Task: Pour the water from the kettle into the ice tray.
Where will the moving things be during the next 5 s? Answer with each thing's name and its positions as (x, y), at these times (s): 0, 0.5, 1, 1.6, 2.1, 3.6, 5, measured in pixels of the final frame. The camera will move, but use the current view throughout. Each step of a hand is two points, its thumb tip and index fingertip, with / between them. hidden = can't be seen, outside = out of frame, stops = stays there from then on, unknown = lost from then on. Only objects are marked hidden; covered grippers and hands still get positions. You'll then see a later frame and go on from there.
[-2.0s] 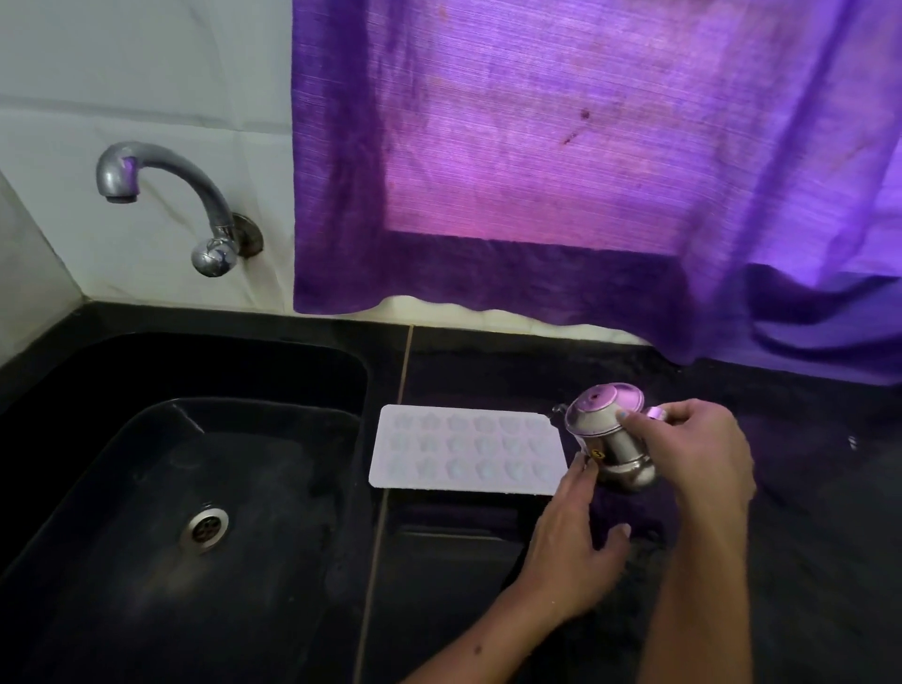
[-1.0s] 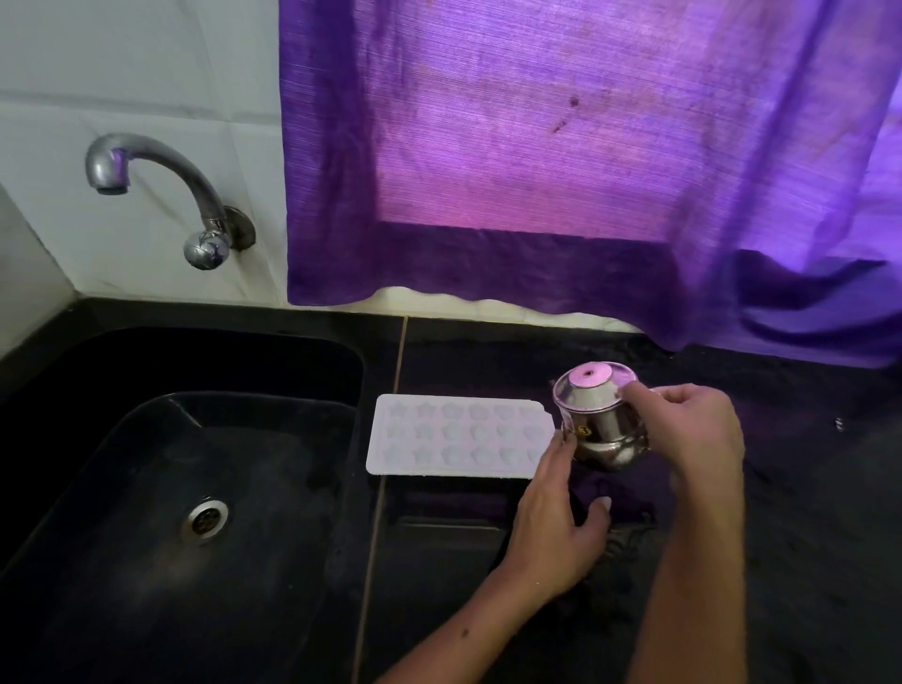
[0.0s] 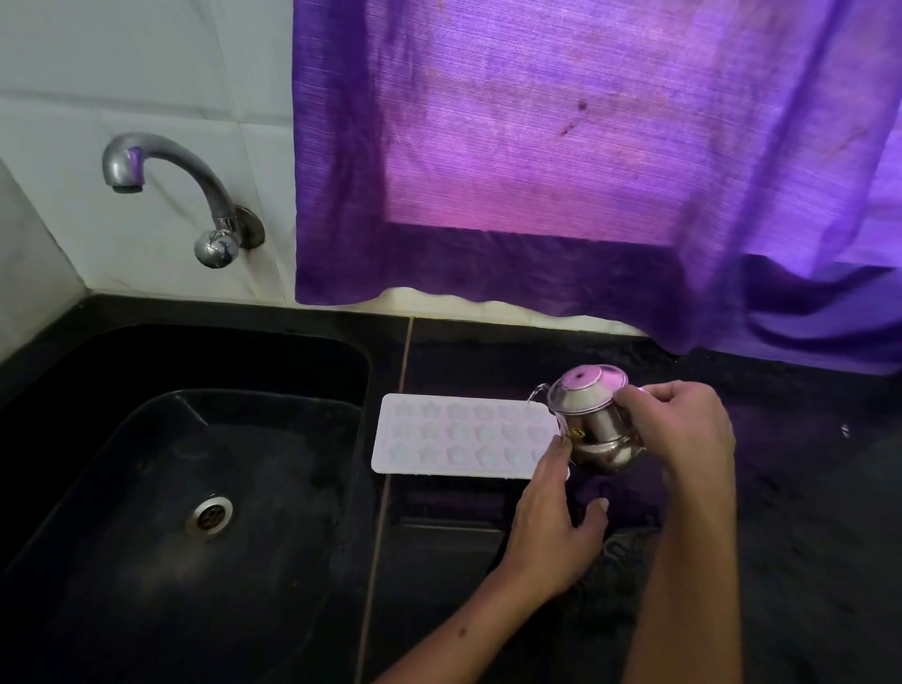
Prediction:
small steel kettle: (596, 416) (578, 406) (572, 409) (573, 394) (540, 398) (511, 392) (492, 380)
left hand: (600, 497)/(576, 426) (591, 484)/(562, 415) (585, 488)/(567, 421) (579, 475)/(548, 403) (562, 474)/(522, 410) (537, 466)/(488, 406) (521, 450)/(466, 396)
right hand: (620, 390)/(621, 404) (600, 381)/(605, 389) (590, 379)/(599, 384) (595, 373)/(602, 383) (553, 372)/(567, 380) (526, 363)/(537, 371) (507, 358)/(518, 364)

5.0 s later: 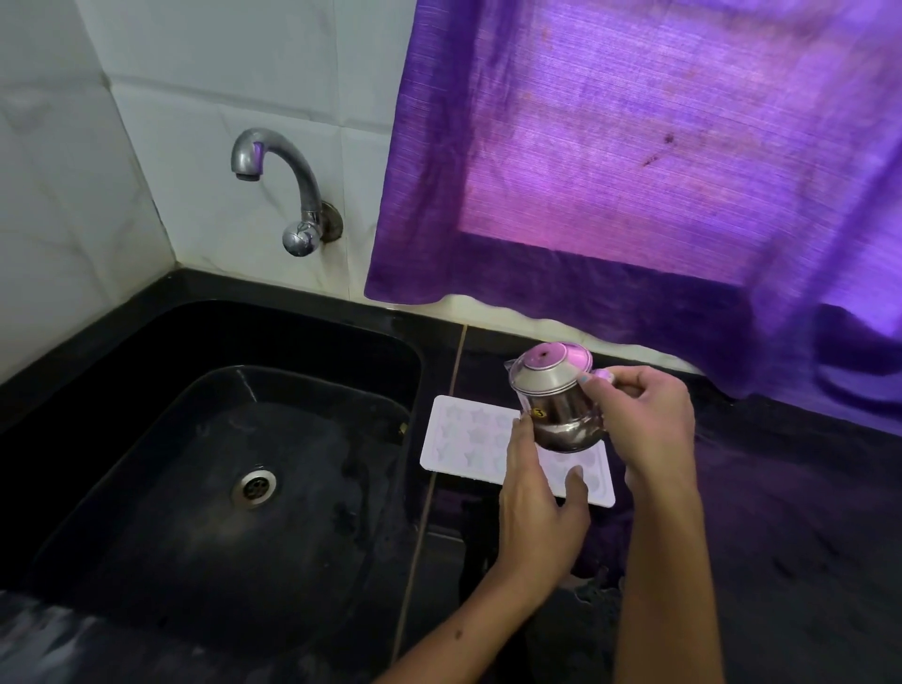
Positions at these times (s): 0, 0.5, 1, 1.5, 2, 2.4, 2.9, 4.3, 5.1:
small steel kettle: (558, 395) (532, 403) (530, 408) (563, 404) (663, 446) (684, 473) (693, 479) (666, 460) (664, 449)
left hand: (580, 468)/(527, 407) (568, 471)/(514, 417) (566, 471)/(515, 419) (575, 474)/(537, 411) (662, 524)/(660, 463) (685, 552)/(677, 489) (690, 557)/(687, 494) (670, 540)/(657, 474) (664, 540)/(647, 464)
right hand: (578, 375)/(587, 382) (551, 373)/(556, 378) (546, 377)/(555, 384) (587, 382)/(594, 393) (689, 419)/(701, 433) (703, 441)/(706, 448) (714, 450)/(716, 466) (690, 430)/(699, 436) (694, 431)/(700, 441)

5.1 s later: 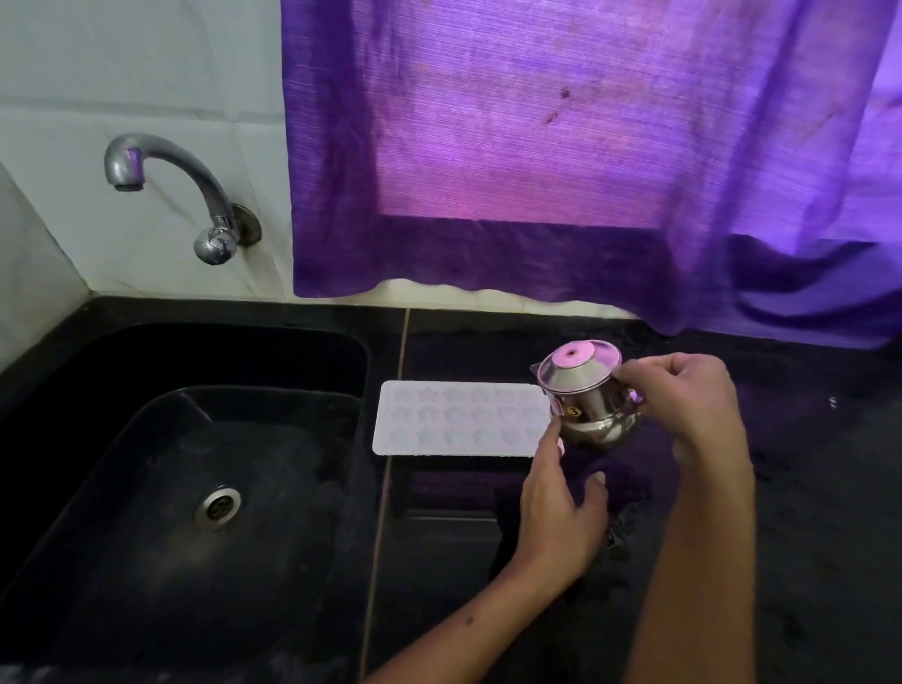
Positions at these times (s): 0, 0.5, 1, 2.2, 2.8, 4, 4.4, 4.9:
small steel kettle: (588, 392) (566, 401) (561, 405) (532, 404) (534, 404) (499, 403) (496, 403) (459, 399)
left hand: (599, 475)/(576, 409) (592, 481)/(557, 420) (587, 482)/(551, 425) (555, 470)/(526, 420) (556, 471)/(521, 420) (527, 467)/(502, 419) (527, 464)/(499, 413) (504, 458)/(463, 410)
right hand: (610, 370)/(616, 379) (585, 371)/(589, 379) (574, 379)/(577, 383) (545, 372)/(549, 382) (547, 375)/(552, 385) (506, 369)/(512, 380) (510, 369)/(516, 384) (472, 368)/(477, 381)

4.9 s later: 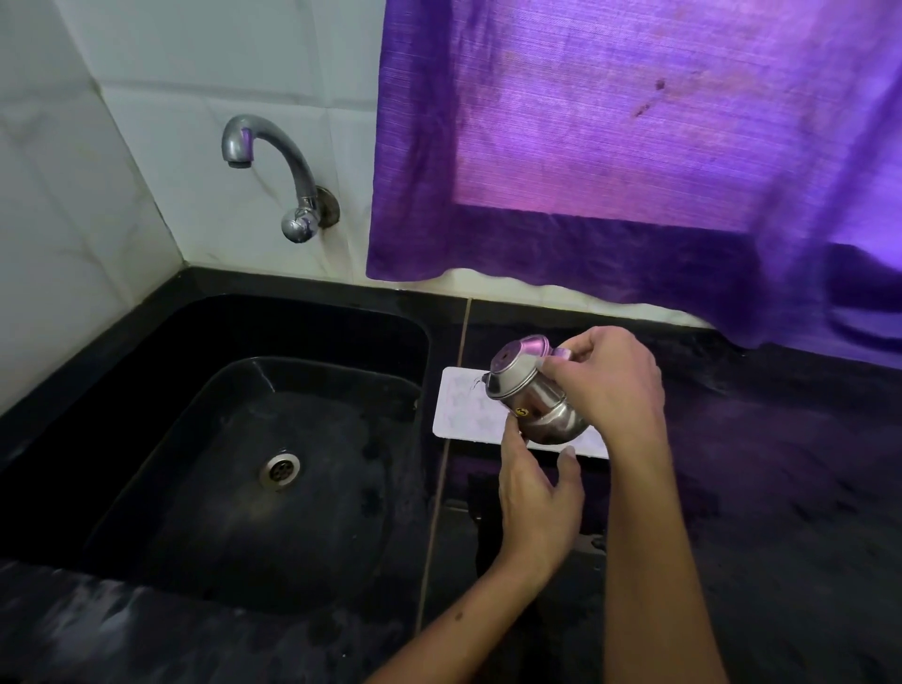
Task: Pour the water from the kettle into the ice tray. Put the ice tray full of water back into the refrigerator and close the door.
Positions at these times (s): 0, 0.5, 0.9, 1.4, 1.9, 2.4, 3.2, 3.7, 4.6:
small steel kettle: (536, 388) (532, 387) (532, 387) (509, 371) (513, 370) (528, 321) (522, 316) stops
left hand: (572, 452)/(532, 401) (569, 452)/(528, 401) (567, 449)/(519, 399) (513, 418)/(485, 375) (484, 396)/(482, 353) (501, 342)/(494, 303) (505, 320)/(486, 299) (469, 344)/(465, 333) (438, 408)/(443, 392)
right hand: (549, 358)/(553, 372) (542, 357)/(549, 371) (545, 358)/(554, 370) (542, 366)/(548, 367) (545, 374)/(553, 368) (554, 321)/(562, 316) (546, 318)/(546, 310) (608, 373)/(617, 371) (611, 404)/(604, 413)

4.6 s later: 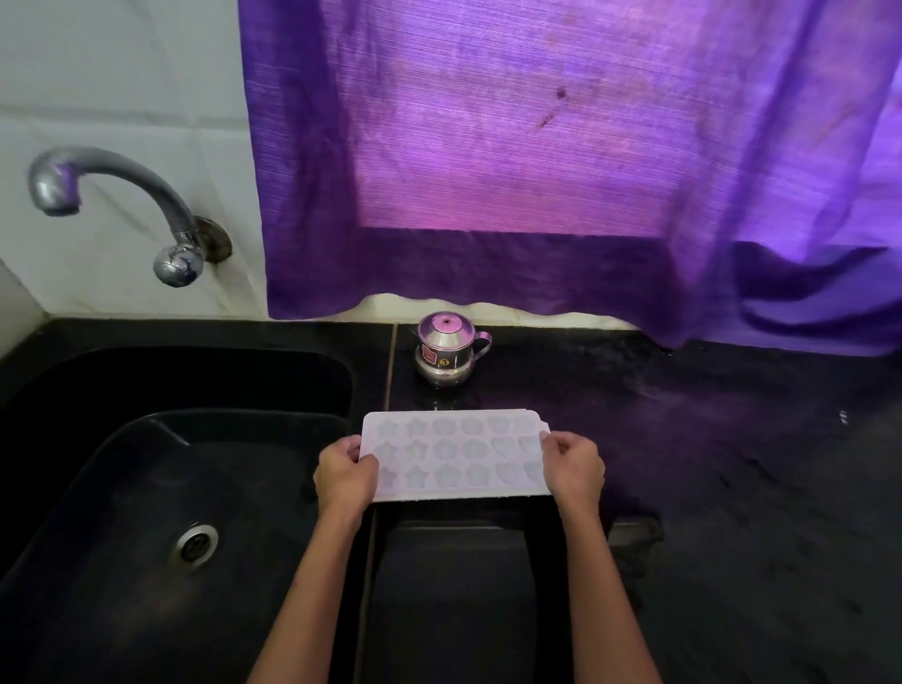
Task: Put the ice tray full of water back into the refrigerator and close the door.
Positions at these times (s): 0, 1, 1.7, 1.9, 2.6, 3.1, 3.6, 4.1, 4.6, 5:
white ice tray: (455, 454) (144, 606) hidden hidden hidden hidden hidden hidden hidden hidden
left hand: (364, 462)/(369, 441) outside unknown
right hand: (548, 430)/(543, 438) (294, 482)/(288, 488) outside unknown

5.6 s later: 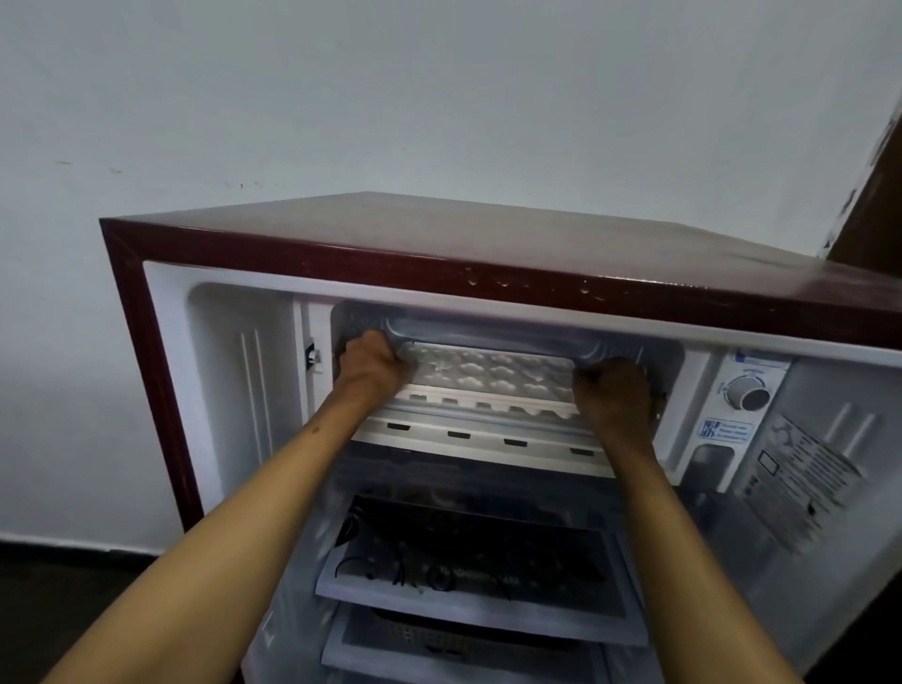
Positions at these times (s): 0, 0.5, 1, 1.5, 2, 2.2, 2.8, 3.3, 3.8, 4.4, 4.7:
left hand: (412, 347)/(393, 366) (416, 354)/(394, 367) (407, 406)/(406, 382) outside/(299, 613) unknown
right hand: (579, 369)/(578, 392) (573, 373)/(570, 391) (577, 366)/(580, 379) (563, 632)/(563, 565) unknown

